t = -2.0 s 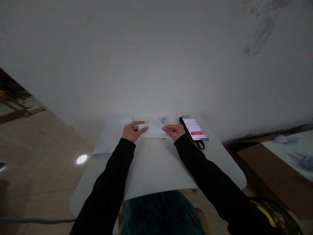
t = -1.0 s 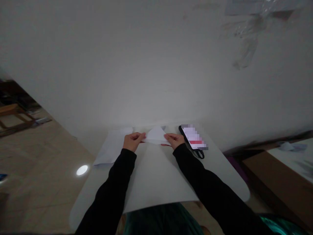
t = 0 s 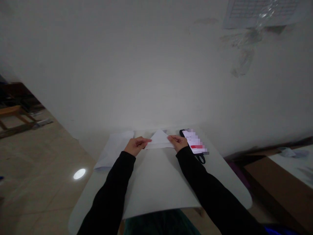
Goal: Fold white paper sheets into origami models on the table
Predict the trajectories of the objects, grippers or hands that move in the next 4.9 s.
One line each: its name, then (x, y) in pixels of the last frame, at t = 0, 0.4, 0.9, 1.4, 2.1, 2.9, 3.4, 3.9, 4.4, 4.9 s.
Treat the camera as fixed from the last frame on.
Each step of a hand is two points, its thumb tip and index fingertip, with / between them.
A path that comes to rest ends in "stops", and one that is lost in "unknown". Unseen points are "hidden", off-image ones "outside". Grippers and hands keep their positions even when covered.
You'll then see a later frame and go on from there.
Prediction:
white folded origami paper: (159, 140) (160, 139) (156, 136) (158, 134) (151, 139) (150, 139) (150, 138) (150, 138) (157, 140) (163, 144)
left hand: (149, 144)/(151, 141) (148, 146)/(151, 138) (146, 137)/(144, 140) (147, 137)/(141, 134) (153, 138)/(152, 132) (154, 140)/(143, 131) (161, 145)/(158, 141) (160, 145)/(157, 141) (155, 143)/(156, 136) (155, 150)/(156, 143)
right hand: (168, 137)/(168, 137) (169, 136)/(169, 133) (167, 145)/(164, 134) (168, 136)/(169, 132) (160, 147)/(156, 145) (160, 143)/(161, 144) (161, 142)/(165, 144) (161, 142)/(165, 143) (167, 140)/(166, 140) (174, 138)/(174, 140)

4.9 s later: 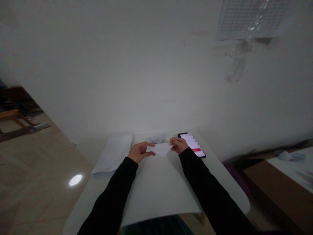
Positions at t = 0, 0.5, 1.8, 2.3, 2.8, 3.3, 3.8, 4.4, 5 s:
white folded origami paper: (161, 149) (164, 151) (162, 148) (152, 147) (149, 148) (150, 151) (152, 151) (156, 146) (156, 149)
left hand: (153, 154)/(154, 147) (153, 156)/(153, 152) (148, 148)/(150, 150) (145, 142)/(143, 139) (140, 139)/(139, 139) (144, 140)/(141, 140) (148, 142)/(141, 142) (158, 148)/(155, 149) (155, 145)/(152, 147)
right hand: (171, 142)/(172, 145) (171, 142)/(173, 146) (168, 140)/(166, 139) (162, 147)/(160, 149) (159, 147)/(157, 151) (155, 153)/(155, 156) (156, 152)/(153, 150) (159, 151)/(155, 147) (157, 148)/(156, 148)

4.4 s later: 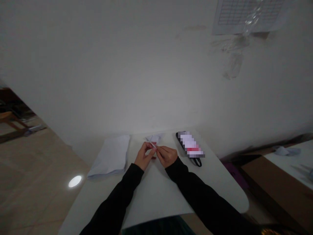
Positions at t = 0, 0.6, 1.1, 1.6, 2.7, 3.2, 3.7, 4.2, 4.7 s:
white folded origami paper: (153, 146) (153, 149) (154, 151) (155, 152) (156, 149) (157, 150) (157, 151) (158, 152) (154, 151)
left hand: (155, 149)/(152, 150) (152, 146)/(149, 147) (154, 153)/(150, 144) (153, 150)/(149, 145) (156, 149)/(150, 139) (154, 149)/(150, 140) (153, 148)/(151, 144) (154, 149)/(154, 148) (151, 147)/(150, 149)
right hand: (156, 151)/(152, 147) (154, 148)/(153, 148) (158, 151)/(155, 148) (163, 150)/(155, 146) (160, 143)/(159, 142) (159, 144)/(158, 142) (159, 143)/(159, 142) (160, 144)/(160, 144) (155, 147)/(154, 147)

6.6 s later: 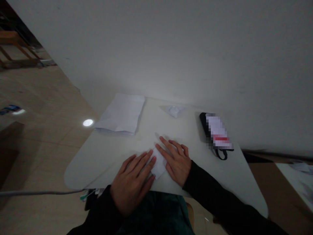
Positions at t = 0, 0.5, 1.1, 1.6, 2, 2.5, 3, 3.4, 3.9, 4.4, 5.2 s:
white folded origami paper: (158, 164) (156, 166) (153, 174) (154, 173) (154, 173) (154, 170) (153, 172) (153, 173) (153, 173) (154, 174) (160, 170)
left hand: (152, 176)/(158, 160) (144, 185)/(150, 168) (144, 190)/(153, 183) (143, 185)/(148, 178) (144, 174)/(148, 164) (143, 175)/(149, 163) (144, 172)/(148, 163) (135, 171)/(145, 161) (140, 173)/(149, 163) (144, 173)/(154, 166) (153, 169)/(154, 168)
right hand: (168, 160)/(158, 145) (165, 161)/(158, 156) (161, 188)/(155, 173) (163, 179)/(158, 175) (161, 169)/(160, 169) (162, 162)/(161, 167) (156, 161)/(160, 169) (157, 161)/(161, 170) (157, 163)/(161, 171) (157, 162)/(161, 163) (173, 178)/(168, 167)

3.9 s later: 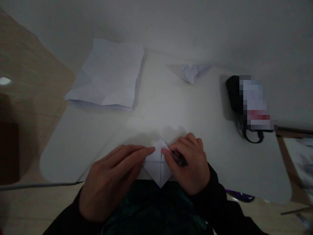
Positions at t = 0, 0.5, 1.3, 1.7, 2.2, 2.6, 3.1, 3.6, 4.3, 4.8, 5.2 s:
white folded origami paper: (160, 164) (162, 165) (169, 159) (169, 158) (168, 160) (171, 162) (161, 158) (159, 162) (158, 167) (150, 181) (180, 217)
left hand: (142, 164)/(155, 152) (147, 164)/(161, 155) (159, 157)/(160, 156) (158, 156)/(163, 150) (153, 164)/(168, 153) (157, 169)/(168, 156) (155, 177)/(164, 171) (152, 183)/(157, 170) (140, 187)/(157, 175) (137, 193)/(151, 187) (158, 200)/(149, 160)
right hand: (165, 149)/(170, 159) (164, 149)/(170, 150) (186, 168)/(180, 156) (182, 164)/(176, 152) (185, 166)/(181, 151) (188, 174)/(182, 157) (173, 172)/(165, 155) (173, 173)/(163, 158) (170, 177)/(164, 161) (155, 184)/(152, 177) (197, 229)/(181, 214)

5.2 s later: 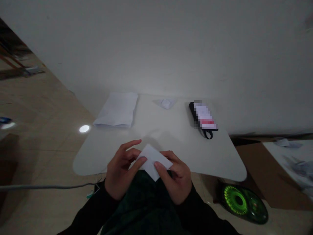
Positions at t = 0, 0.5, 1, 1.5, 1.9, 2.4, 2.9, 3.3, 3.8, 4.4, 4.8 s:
white folded origami paper: (154, 161) (153, 154) (154, 155) (154, 152) stops
left hand: (144, 157)/(140, 140) (147, 153)/(153, 150) (145, 166)/(153, 159) (148, 158)/(150, 147) (150, 156)/(151, 148) (149, 155)/(150, 149) (146, 164)/(154, 152) stops
right hand: (160, 163)/(153, 158) (157, 170)/(156, 152) (163, 161)/(158, 156) (163, 153)/(165, 155) (160, 152)/(165, 156) (160, 151)/(165, 156) (159, 151)/(165, 156) (159, 151)/(165, 157) (159, 152)/(165, 157) (160, 151)/(165, 153) (159, 161)/(156, 154)

